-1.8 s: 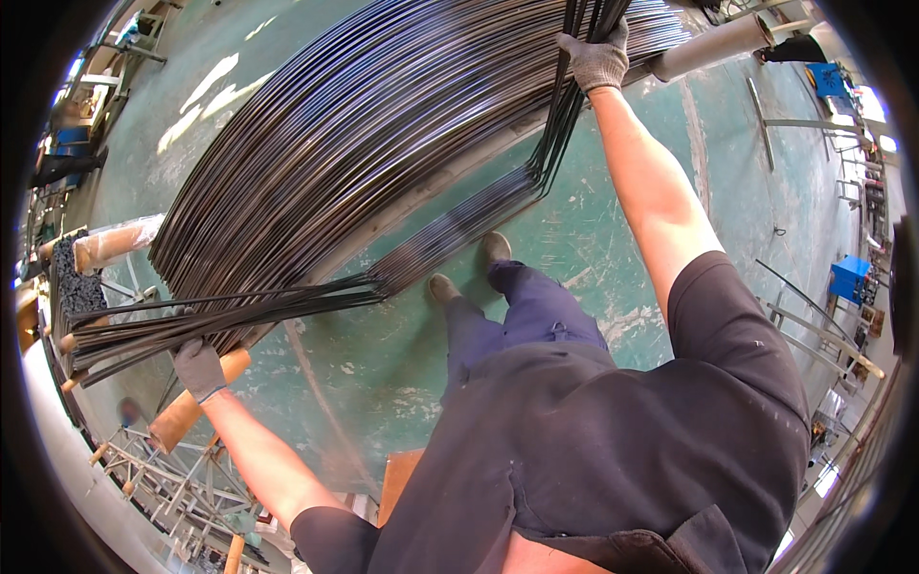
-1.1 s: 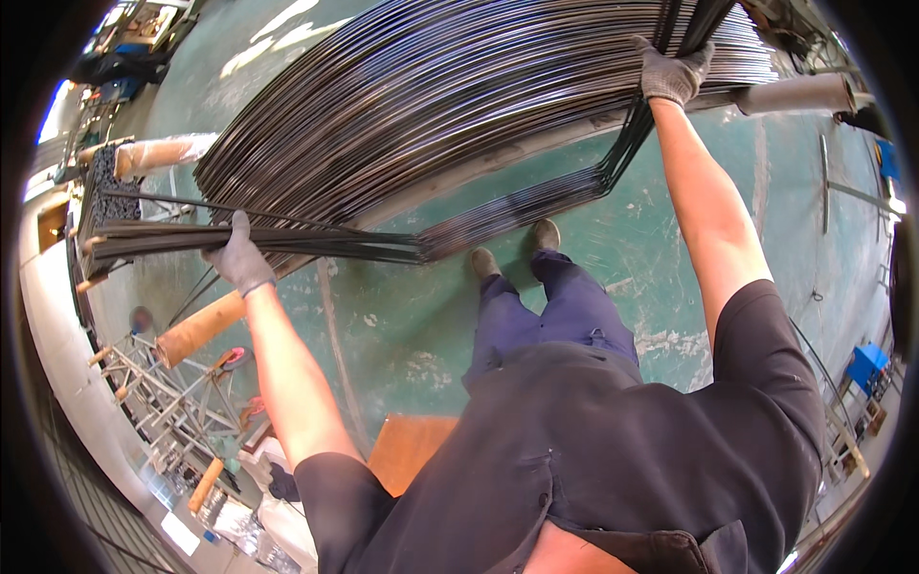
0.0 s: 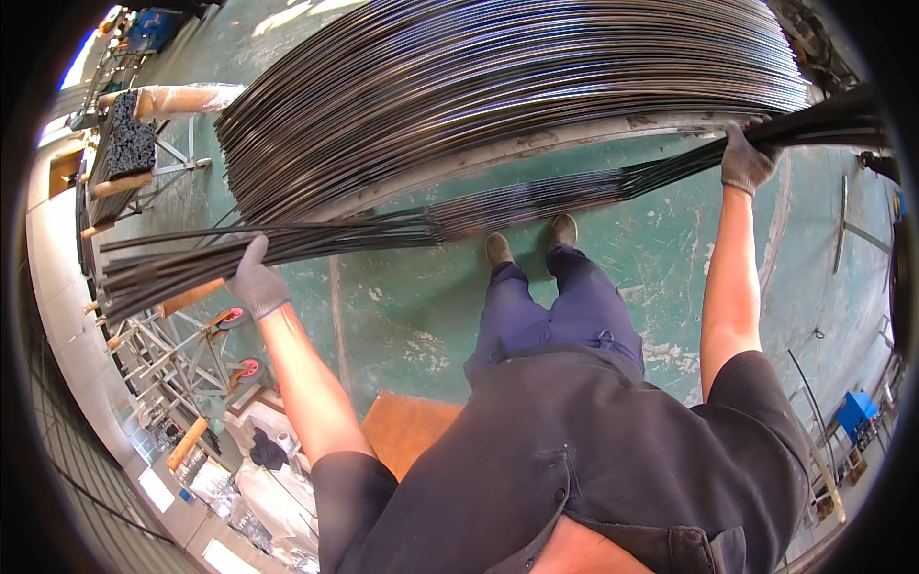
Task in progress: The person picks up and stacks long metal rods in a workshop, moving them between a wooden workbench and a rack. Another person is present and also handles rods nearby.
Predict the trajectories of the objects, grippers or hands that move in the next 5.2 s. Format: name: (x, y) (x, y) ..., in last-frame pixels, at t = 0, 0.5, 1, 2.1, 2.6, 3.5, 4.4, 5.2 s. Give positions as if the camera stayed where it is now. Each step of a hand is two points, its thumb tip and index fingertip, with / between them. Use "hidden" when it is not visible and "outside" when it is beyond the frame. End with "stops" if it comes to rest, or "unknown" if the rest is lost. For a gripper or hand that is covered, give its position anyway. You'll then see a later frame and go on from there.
bundle of U-shaped bent metal rods: (527, 202) (526, 207) (528, 210) (534, 216) (533, 216) (494, 198) (493, 198) (506, 188)
left hand: (260, 238)/(241, 229) (283, 309)/(264, 283) (295, 338)/(286, 314) (254, 344)/(231, 325) (254, 340)/(229, 319) (189, 304)/(185, 295) (201, 269)/(193, 265) (400, 287)/(397, 282)
right hand: (732, 118)/(759, 116) (745, 166)/(774, 167) (759, 173)/(781, 180) (802, 162)/(826, 183) (801, 160)/(818, 166) (716, 98)/(749, 103) (698, 60)/(757, 66) (677, 209)/(733, 198)

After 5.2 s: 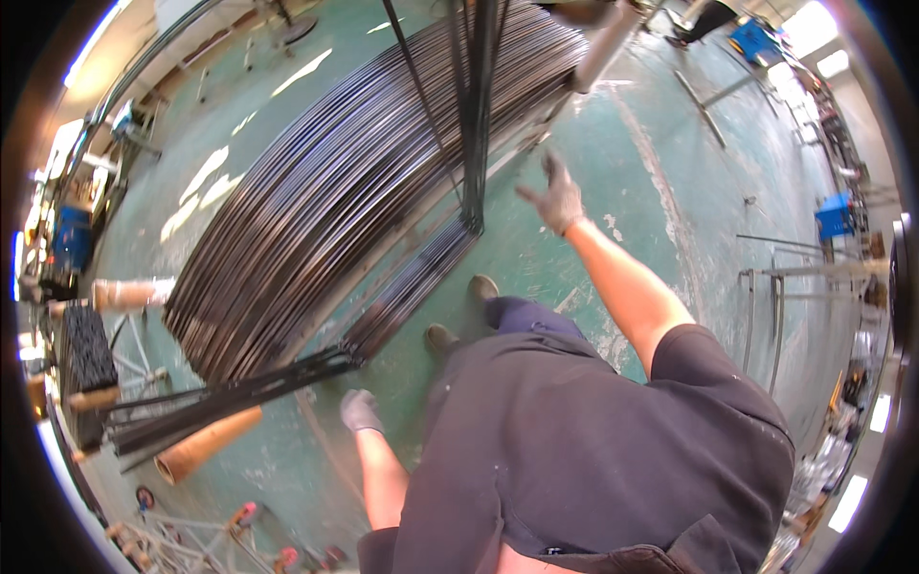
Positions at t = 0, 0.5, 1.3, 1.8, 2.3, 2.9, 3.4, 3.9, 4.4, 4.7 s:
few long straight metal rods: hidden hidden hidden hidden (520, 160) (520, 160) (520, 160) (520, 160) (543, 122) (546, 117)
left hand: (369, 394)/(364, 392) (396, 363)/(390, 352) (562, 188)/(559, 185) (558, 154)/(551, 153) (604, 130)/(598, 131) (591, 120)/(586, 125) (619, 104)/(610, 115) (611, 114)/(606, 119) (616, 119)/(616, 124) (619, 111)/(620, 115)
right hand: (518, 188)/(553, 149) (602, 300)/(613, 296) (665, 230)/(665, 225) (663, 137)/(660, 141) (651, 104)/(648, 107) (632, 79)/(631, 82) (618, 55)/(614, 56) (599, 37)/(596, 38) (604, 34)/(602, 37) (620, 44)/(617, 44)

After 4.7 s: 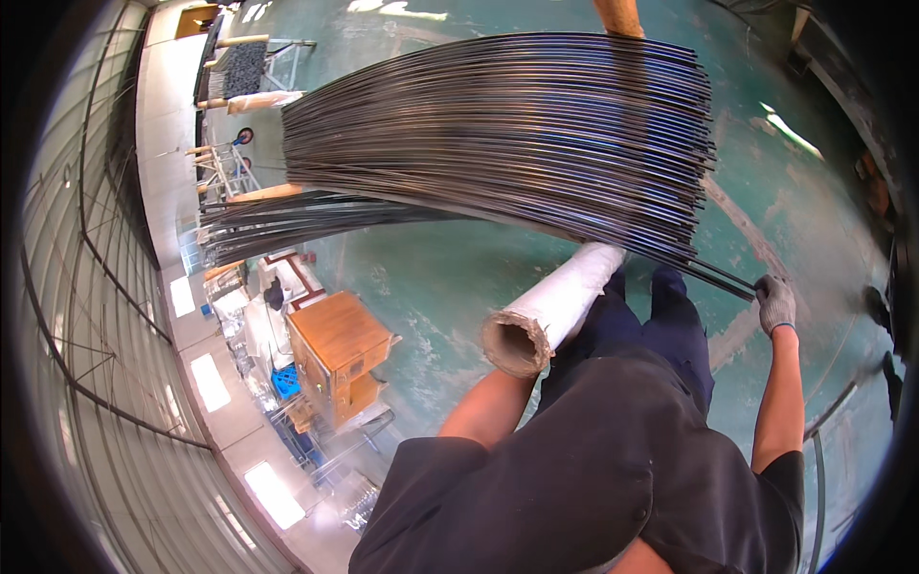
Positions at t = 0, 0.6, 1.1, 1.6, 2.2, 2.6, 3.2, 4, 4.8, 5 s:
few long straight metal rods: (546, 225) (575, 217) (583, 216) hidden hidden hidden hidden hidden hidden hidden
left hand: (561, 316)/(558, 318) (552, 301)/(549, 303) (479, 268)/(497, 269) (519, 253)/(523, 246) (513, 301)/(518, 292) (540, 279)/(543, 267) (539, 287)/(539, 280) (545, 290)/(540, 275) (598, 290)/(593, 276) (609, 292)/(605, 279)
right hand: (761, 293)/(763, 286) (710, 265)/(707, 258) (682, 338)/(694, 327) (653, 388)/(663, 382) (613, 347)/(643, 322) (643, 380)/(650, 373) (629, 398)/(640, 395) (622, 409)/(629, 406) (631, 419)/(633, 416) (641, 410)/(646, 405)

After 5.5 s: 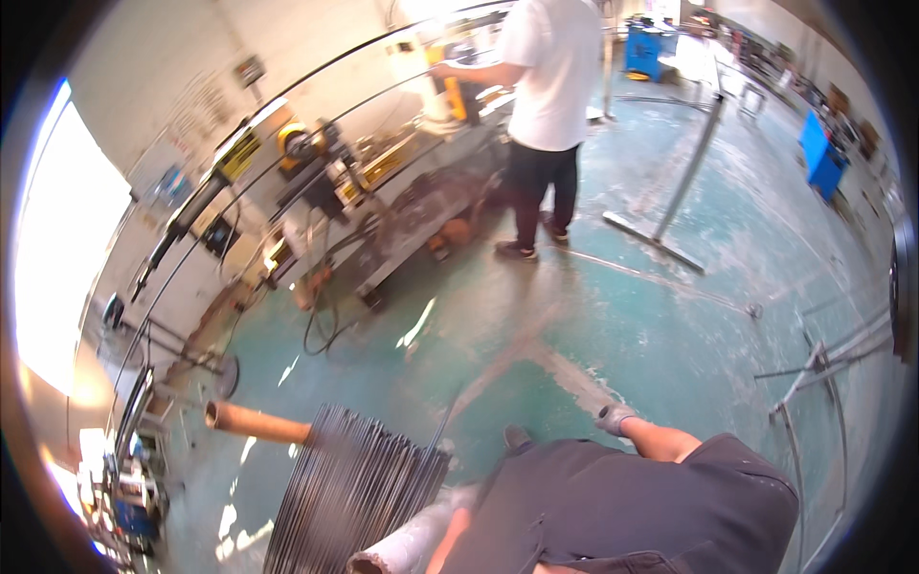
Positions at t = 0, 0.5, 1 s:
left hand: (477, 483)/(477, 484) (466, 446)/(464, 441) (485, 402)/(482, 404)
right hand: (598, 426)/(602, 417) (590, 375)/(598, 374) (577, 306)/(580, 306)

